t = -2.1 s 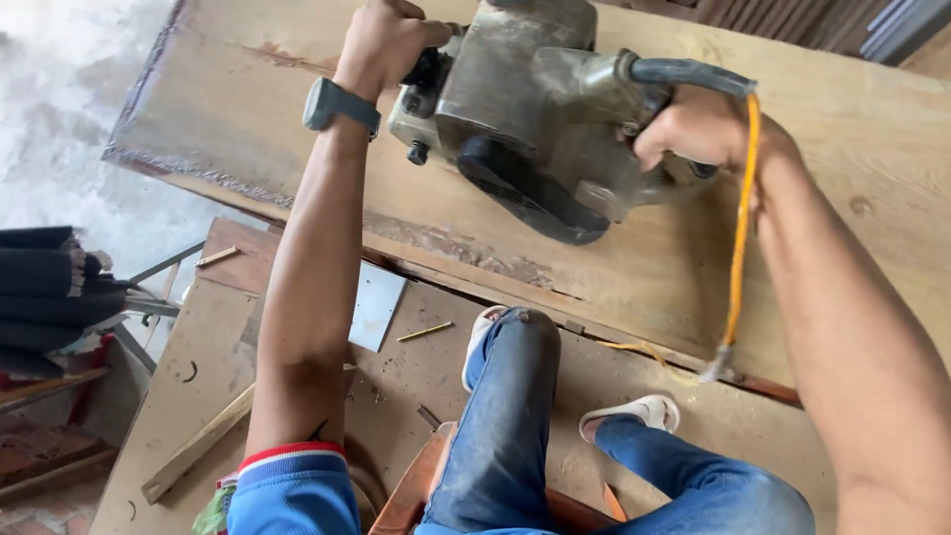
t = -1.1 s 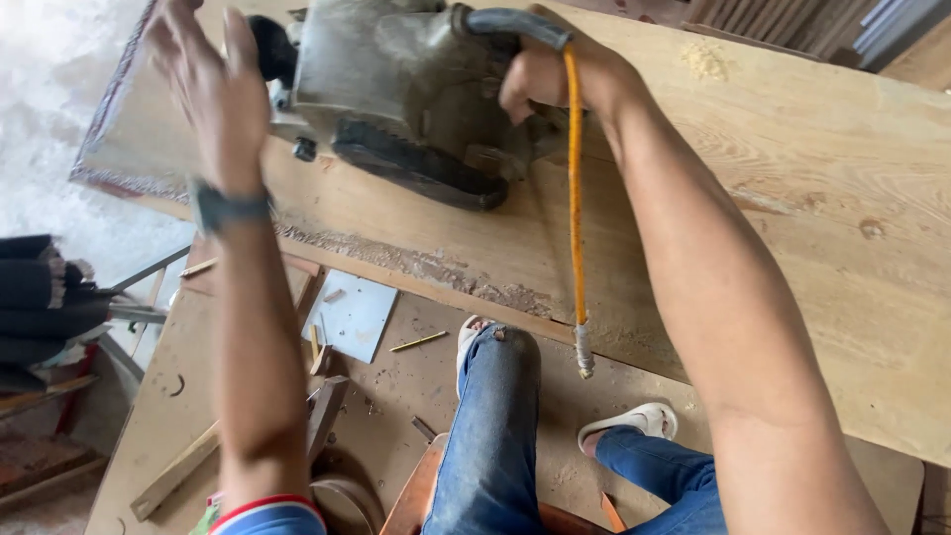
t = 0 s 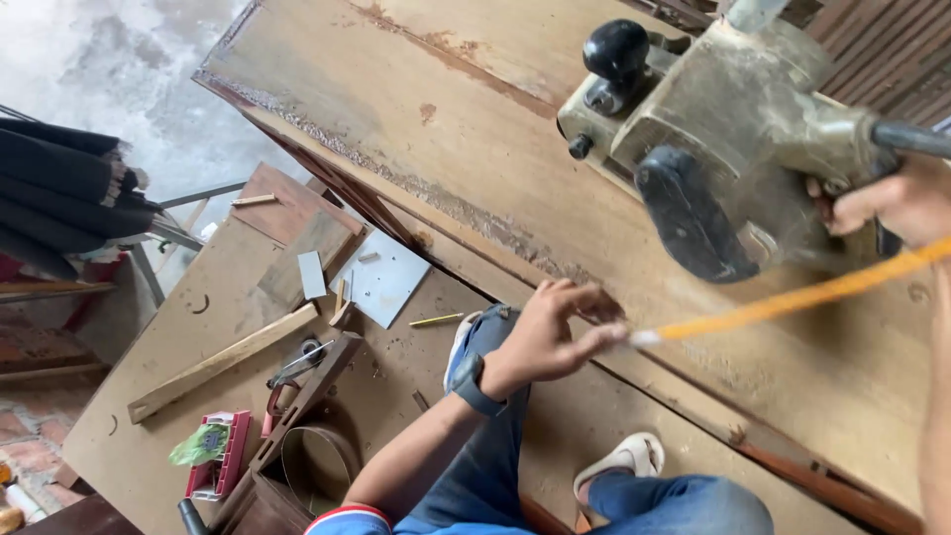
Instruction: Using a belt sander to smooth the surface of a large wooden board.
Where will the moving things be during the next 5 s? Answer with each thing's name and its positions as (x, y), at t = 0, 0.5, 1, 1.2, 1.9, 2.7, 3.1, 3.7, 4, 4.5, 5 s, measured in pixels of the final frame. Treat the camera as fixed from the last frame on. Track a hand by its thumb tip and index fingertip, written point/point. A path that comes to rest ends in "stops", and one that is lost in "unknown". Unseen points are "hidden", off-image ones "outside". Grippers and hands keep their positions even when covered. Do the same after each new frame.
belt sander with dust bag and orange cord: (736, 146) (706, 146) (684, 155) (719, 175) (674, 153) (433, 49) outside (518, 55) (709, 137) (808, 219) (607, 128)
left hand: (619, 320)/(613, 299) (653, 28)/(624, 44) (613, 70)/(591, 75) (660, 40)/(644, 45) outside/(591, 19) outside unknown
right hand: (834, 224)/(814, 195) (790, 264)/(784, 245) (807, 257)/(782, 216) (837, 294)/(834, 281) (790, 307)/(789, 280) (510, 117)/(510, 88) (381, 22)/(382, 13) (599, 125)/(594, 110) (811, 239)/(794, 212) (940, 334)/(913, 308) (695, 208)/(675, 178)

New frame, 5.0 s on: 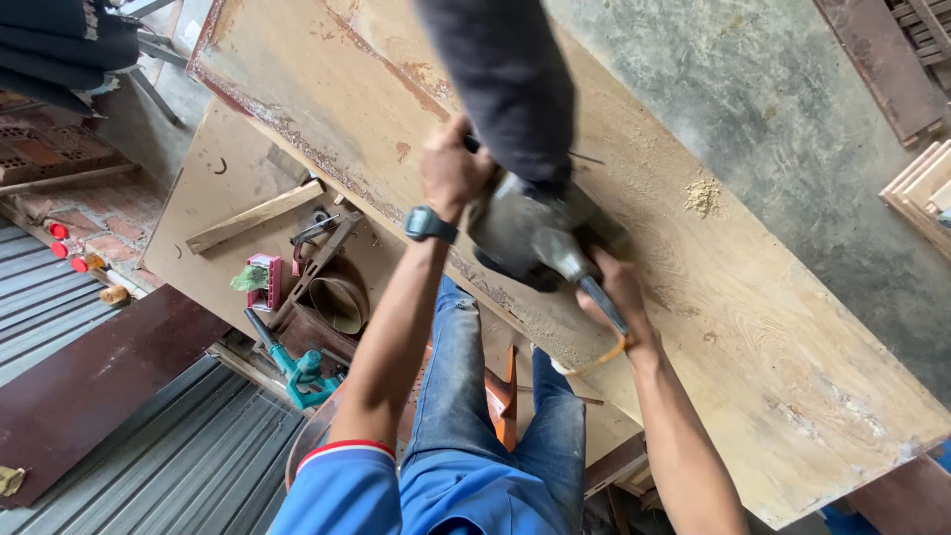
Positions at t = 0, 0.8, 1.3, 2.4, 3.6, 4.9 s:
belt sander with dust bag and orange cord: (538, 226) (455, 176) (565, 243) (303, 76) (417, 127) (578, 301)
left hand: (488, 142)/(474, 138) (392, 71)/(388, 89) (535, 166)/(520, 156) outside/(189, 4) (329, 8)/(326, 30) (575, 199)/(560, 201)
right hand: (582, 288)/(584, 254) (506, 233)/(503, 216) (595, 324)/(604, 292) (369, 129)/(369, 118) (455, 177)/(453, 172) (589, 382)/(598, 346)

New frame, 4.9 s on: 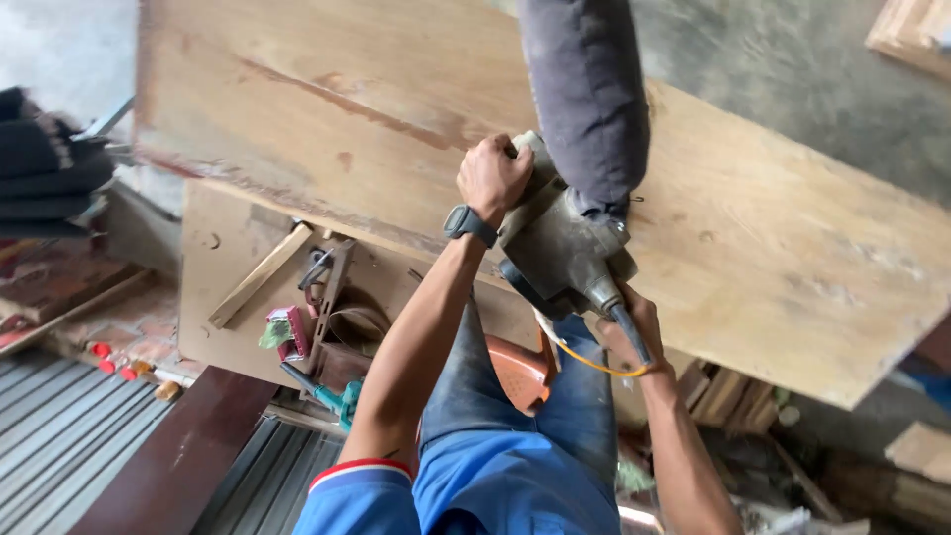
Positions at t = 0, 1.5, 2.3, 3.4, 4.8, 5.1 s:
belt sander with dust bag and orange cord: (568, 245) (662, 263) (647, 301) (650, 276) (656, 284) (621, 224)
left hand: (530, 147)/(519, 155) (488, 154)/(486, 113) (478, 166)/(458, 120) (507, 209)/(509, 179) unknown
right hand: (606, 321)/(604, 283) (624, 351)/(618, 344) (619, 313)/(624, 319) (615, 293)/(622, 285) (603, 297)/(615, 303) (570, 309)/(593, 289)

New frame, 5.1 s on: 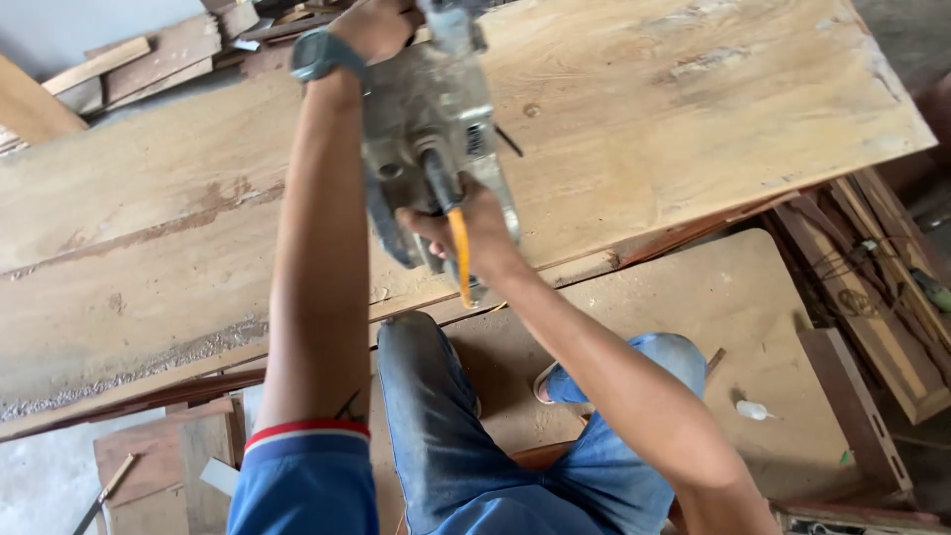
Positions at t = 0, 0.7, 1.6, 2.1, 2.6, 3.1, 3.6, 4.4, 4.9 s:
belt sander with dust bag and orange cord: (431, 146) (363, 184) (536, 166) (444, 182) (335, 218) (257, 232) (274, 218) (460, 143) (578, 123)
left hand: (412, 15)/(420, 9) (333, 69)/(325, 46) (527, 30)/(522, 0) (422, 49)/(423, 37) (308, 94)/(303, 63) (204, 128)/(198, 120) (223, 112)/(223, 105) (423, 36)/(425, 23) unknown
right hand: (400, 220)/(425, 193) (349, 300)/(381, 221) (512, 259)/(539, 269) (423, 294)/(448, 242) (323, 335)/(344, 252) (243, 351)/(285, 293) (261, 327)/(303, 264) (464, 243)/(479, 181) (552, 198)/(577, 214)

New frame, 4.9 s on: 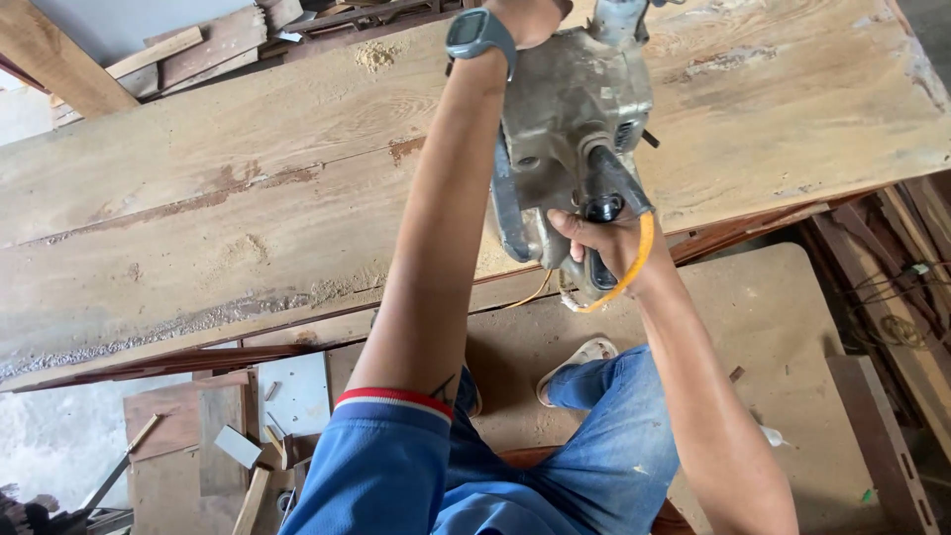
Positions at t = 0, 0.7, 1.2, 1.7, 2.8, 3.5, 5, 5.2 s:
belt sander with dust bag and orange cord: (569, 137) (471, 163) (356, 206) (283, 222) (381, 186) (554, 134) (358, 196) (325, 206)
right hand: (539, 213)/(565, 231) (443, 270)/(465, 237) (327, 306)/(359, 252) (265, 327)/(302, 266) (362, 288)/(394, 219) (553, 224)/(566, 208) (355, 292)/(369, 235) (318, 307)/(334, 262)

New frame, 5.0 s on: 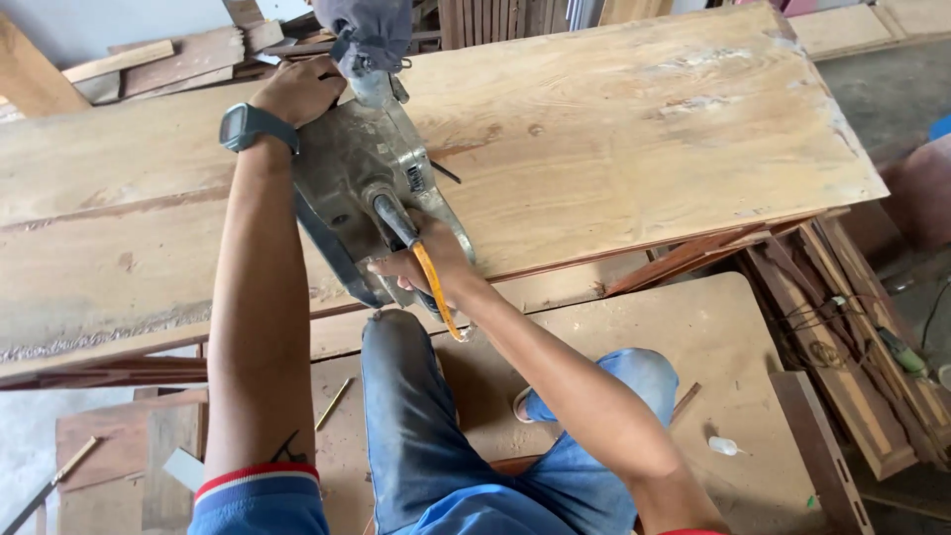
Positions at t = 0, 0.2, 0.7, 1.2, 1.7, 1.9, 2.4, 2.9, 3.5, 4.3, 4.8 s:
belt sander with dust bag and orange cord: (371, 186) (339, 194) (250, 207) (319, 195) (461, 169) (512, 157) (571, 155) (469, 170) (325, 206) (289, 211) (422, 196)
left hand: (343, 75)/(342, 70) (302, 86)/(305, 82) (205, 111)/(205, 109) (285, 90)/(279, 88) (444, 71)/(448, 66) (496, 68)/(502, 73) (563, 51)/(569, 37) (453, 63)/(456, 70) (296, 98)/(290, 88) (227, 135)/(222, 131) (341, 150)/(327, 165)
right hand: (375, 266)/(386, 218) (338, 279)/(351, 241) (264, 293)/(280, 262) (325, 281)/(341, 235) (466, 250)/(481, 182) (513, 239)/(521, 213) (551, 223)/(568, 220) (464, 251)/(486, 186) (334, 290)/(353, 257) (346, 283)/(364, 283) (517, 229)/(515, 227)

